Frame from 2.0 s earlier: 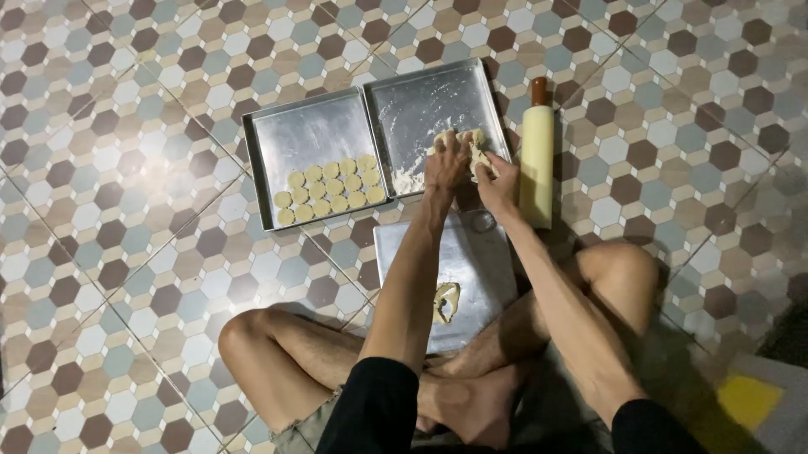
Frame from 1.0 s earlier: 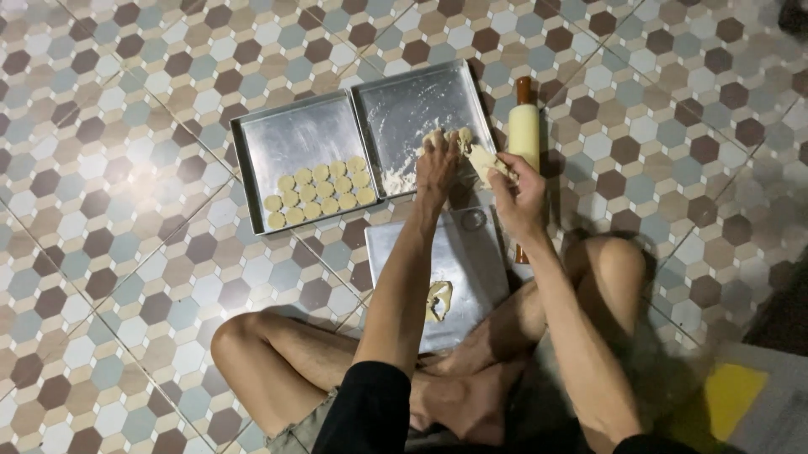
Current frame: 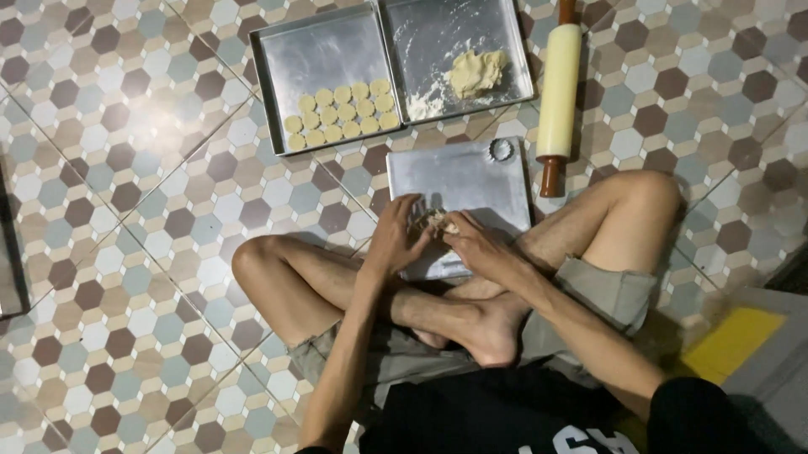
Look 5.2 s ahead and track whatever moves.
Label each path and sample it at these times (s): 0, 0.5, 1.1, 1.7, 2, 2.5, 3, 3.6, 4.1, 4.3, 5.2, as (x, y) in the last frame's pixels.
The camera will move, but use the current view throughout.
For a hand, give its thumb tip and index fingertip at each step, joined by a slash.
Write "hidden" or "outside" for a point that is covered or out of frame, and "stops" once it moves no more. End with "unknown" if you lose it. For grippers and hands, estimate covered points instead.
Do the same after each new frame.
piece of pale yellow dough: (442, 226) (455, 231) (413, 200) (458, 190) (456, 195) (452, 200) (433, 211) (421, 194) (438, 203) (445, 201) (438, 191)
left hand: (431, 229)/(421, 194) (456, 250)/(449, 206) (421, 207)/(418, 200) (457, 201)/(441, 173) (446, 192)/(422, 165) (438, 190)/(452, 172) (437, 195)/(423, 205) (377, 173)/(405, 179) (416, 175)/(436, 194) (429, 175)/(437, 206) (417, 178)/(437, 193)
right hand: (453, 240)/(441, 240) (467, 217)/(471, 212) (505, 194)/(500, 197) (471, 158)/(444, 176) (464, 162)/(448, 174) (475, 162)/(459, 193) (456, 178)/(421, 220) (424, 206)/(438, 170) (434, 191)/(442, 209) (438, 190)/(445, 213) (428, 195)/(446, 196)

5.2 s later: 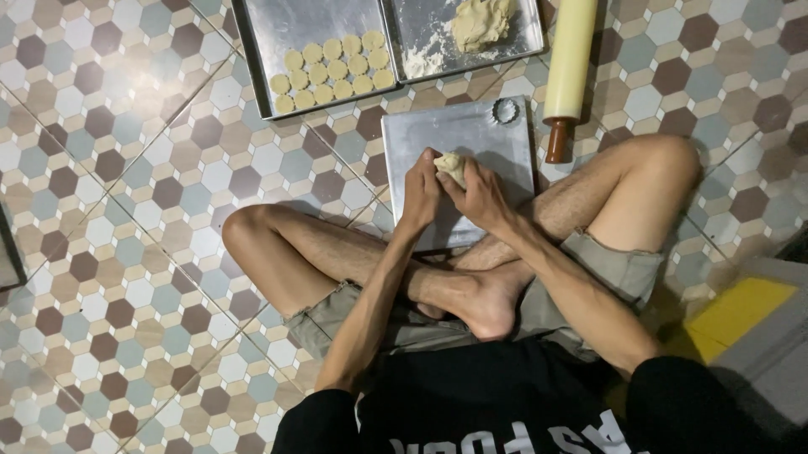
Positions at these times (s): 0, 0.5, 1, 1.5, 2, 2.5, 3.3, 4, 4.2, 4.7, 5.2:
piece of pale yellow dough: (448, 166) (438, 174) (436, 177) (441, 185) (444, 185) (443, 179) (429, 170) (431, 184) (440, 186) (437, 192) (447, 170)
left hand: (425, 152)/(447, 168) (416, 149)/(438, 176) (416, 151)/(441, 182) (419, 151)/(433, 186) (407, 145)/(436, 187) (415, 148)/(424, 190) (407, 143)/(427, 163) (406, 139)/(422, 181) (402, 146)/(432, 185) (407, 139)/(415, 186) (407, 145)/(431, 172)
right hand: (437, 171)/(457, 171) (431, 182)/(455, 201) (432, 173)/(444, 188) (444, 163)/(457, 194) (447, 158)/(454, 184) (455, 147)/(464, 178) (438, 171)/(454, 196) (431, 185)/(447, 207) (436, 174)/(449, 189) (443, 175)/(455, 203) (438, 172)/(442, 180)

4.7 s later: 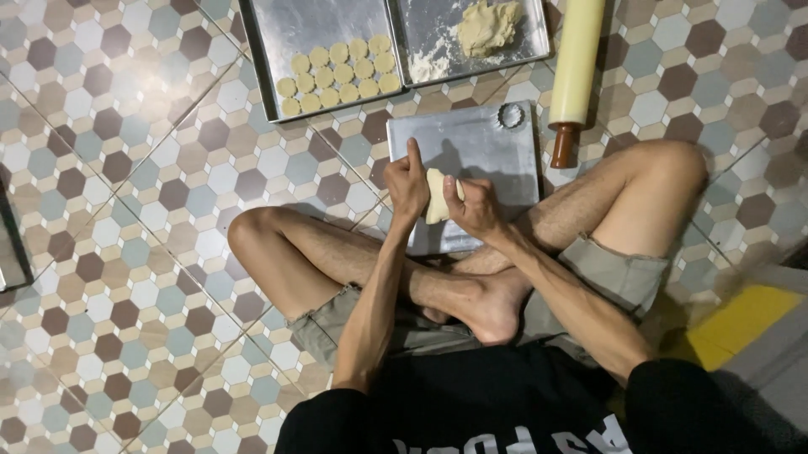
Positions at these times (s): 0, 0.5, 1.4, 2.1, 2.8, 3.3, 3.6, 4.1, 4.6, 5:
piece of pale yellow dough: (439, 194) (450, 172) (441, 205) (446, 172) (442, 177) (447, 188) (442, 186) (454, 192) (448, 184) (447, 194)
left hand: (410, 141)/(417, 187) (410, 147)/(434, 174) (434, 148)/(445, 183) (418, 139)/(428, 166) (409, 139)/(428, 177) (448, 156)/(444, 182) (420, 143)/(426, 189) (442, 151)/(433, 192) (412, 148)/(437, 172) (425, 148)/(429, 191)
right hand: (446, 177)/(457, 206) (441, 174)/(444, 182) (437, 191)/(456, 212) (444, 173)/(449, 171) (444, 164)/(450, 152) (451, 163)/(460, 193) (454, 159)/(466, 195) (442, 169)/(450, 167) (467, 161)/(470, 196) (438, 168)/(453, 194)

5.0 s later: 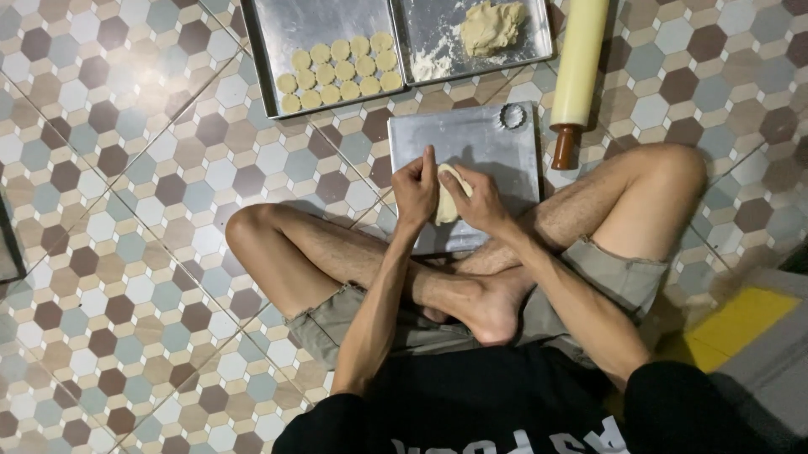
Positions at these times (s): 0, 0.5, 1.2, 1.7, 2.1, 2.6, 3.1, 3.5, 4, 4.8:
piece of pale yellow dough: (449, 194) (452, 184) (442, 166) (443, 172) (450, 166) (447, 171) (454, 175) (448, 175) (457, 184) (457, 186)
left hand: (428, 148)/(432, 191) (416, 144)/(432, 172) (457, 166)/(444, 174) (457, 161)/(450, 193) (456, 163)/(449, 192) (451, 165)/(450, 169) (460, 160)/(450, 176) (455, 163)/(449, 177) (460, 168)/(458, 185) (460, 181)/(455, 183)
right hand: (441, 168)/(456, 194) (458, 168)/(456, 167) (460, 163)/(456, 186) (469, 158)/(473, 188) (451, 163)/(459, 188) (455, 164)/(457, 179) (459, 149)/(482, 171) (454, 171)/(470, 193) (463, 154)/(479, 170) (458, 181)/(473, 199)

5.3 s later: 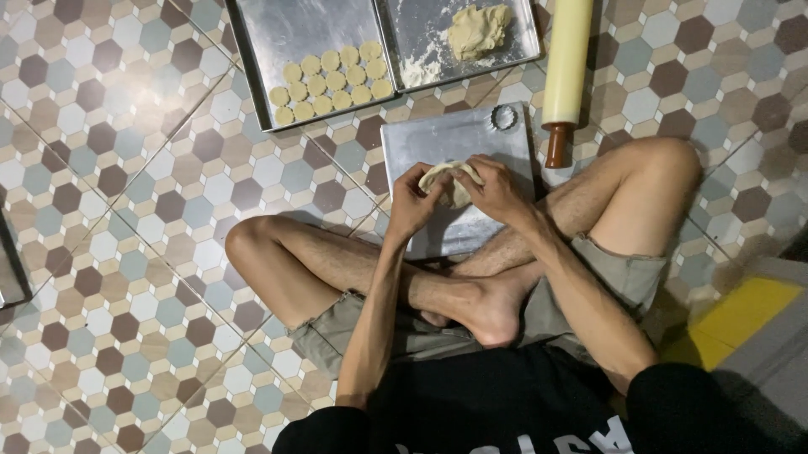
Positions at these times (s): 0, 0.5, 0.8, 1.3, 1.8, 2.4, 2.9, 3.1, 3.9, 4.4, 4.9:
piece of pale yellow dough: (452, 183) (454, 192) (452, 184) (459, 205) (461, 191) (447, 194) (451, 187) (454, 192) (461, 199) (456, 194) (457, 187)
left hand: (451, 179)/(448, 179) (453, 182)/(454, 183) (449, 169)/(445, 181) (451, 194)/(454, 187) (454, 174)/(455, 191) (457, 188)/(445, 195) (452, 184)/(446, 175) (454, 183)/(452, 177) (464, 196)/(456, 208) (458, 191)/(446, 212) (441, 164)/(442, 207)
right hand: (454, 166)/(464, 181) (450, 174)/(457, 186) (453, 160)/(470, 173) (458, 173)/(460, 184) (458, 159)/(464, 167) (455, 189)/(458, 191) (463, 170)/(457, 168) (454, 194)/(458, 174) (457, 184)/(450, 168) (459, 160)/(456, 183) (454, 164)/(454, 163)

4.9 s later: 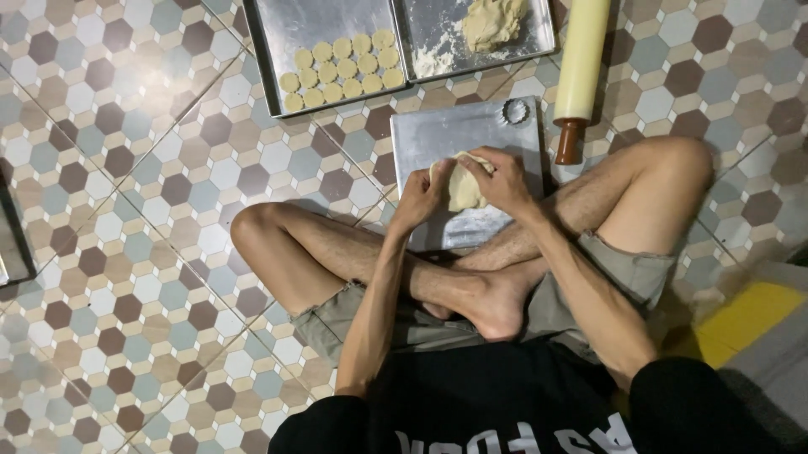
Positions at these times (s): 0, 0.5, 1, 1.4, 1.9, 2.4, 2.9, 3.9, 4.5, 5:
piece of pale yellow dough: (463, 182) (454, 168) (460, 167) (458, 176) (466, 182) (455, 190) (456, 181) (466, 195) (473, 187) (457, 177)
left hand: (448, 158)/(448, 201) (460, 167)/(450, 183) (460, 169)/(455, 181) (454, 174)/(452, 156) (462, 173)/(462, 181) (462, 177)/(455, 176) (450, 155)/(444, 172) (457, 176)/(456, 190) (469, 182)/(461, 188) (460, 172)/(452, 176)
right hand: (461, 159)/(461, 158) (465, 156)/(466, 162) (462, 156)/(478, 176) (462, 167)/(465, 175) (477, 147)/(489, 169) (470, 167)/(459, 144) (462, 151)/(480, 172) (471, 154)/(470, 168) (471, 159)/(472, 166) (459, 166)/(478, 189)

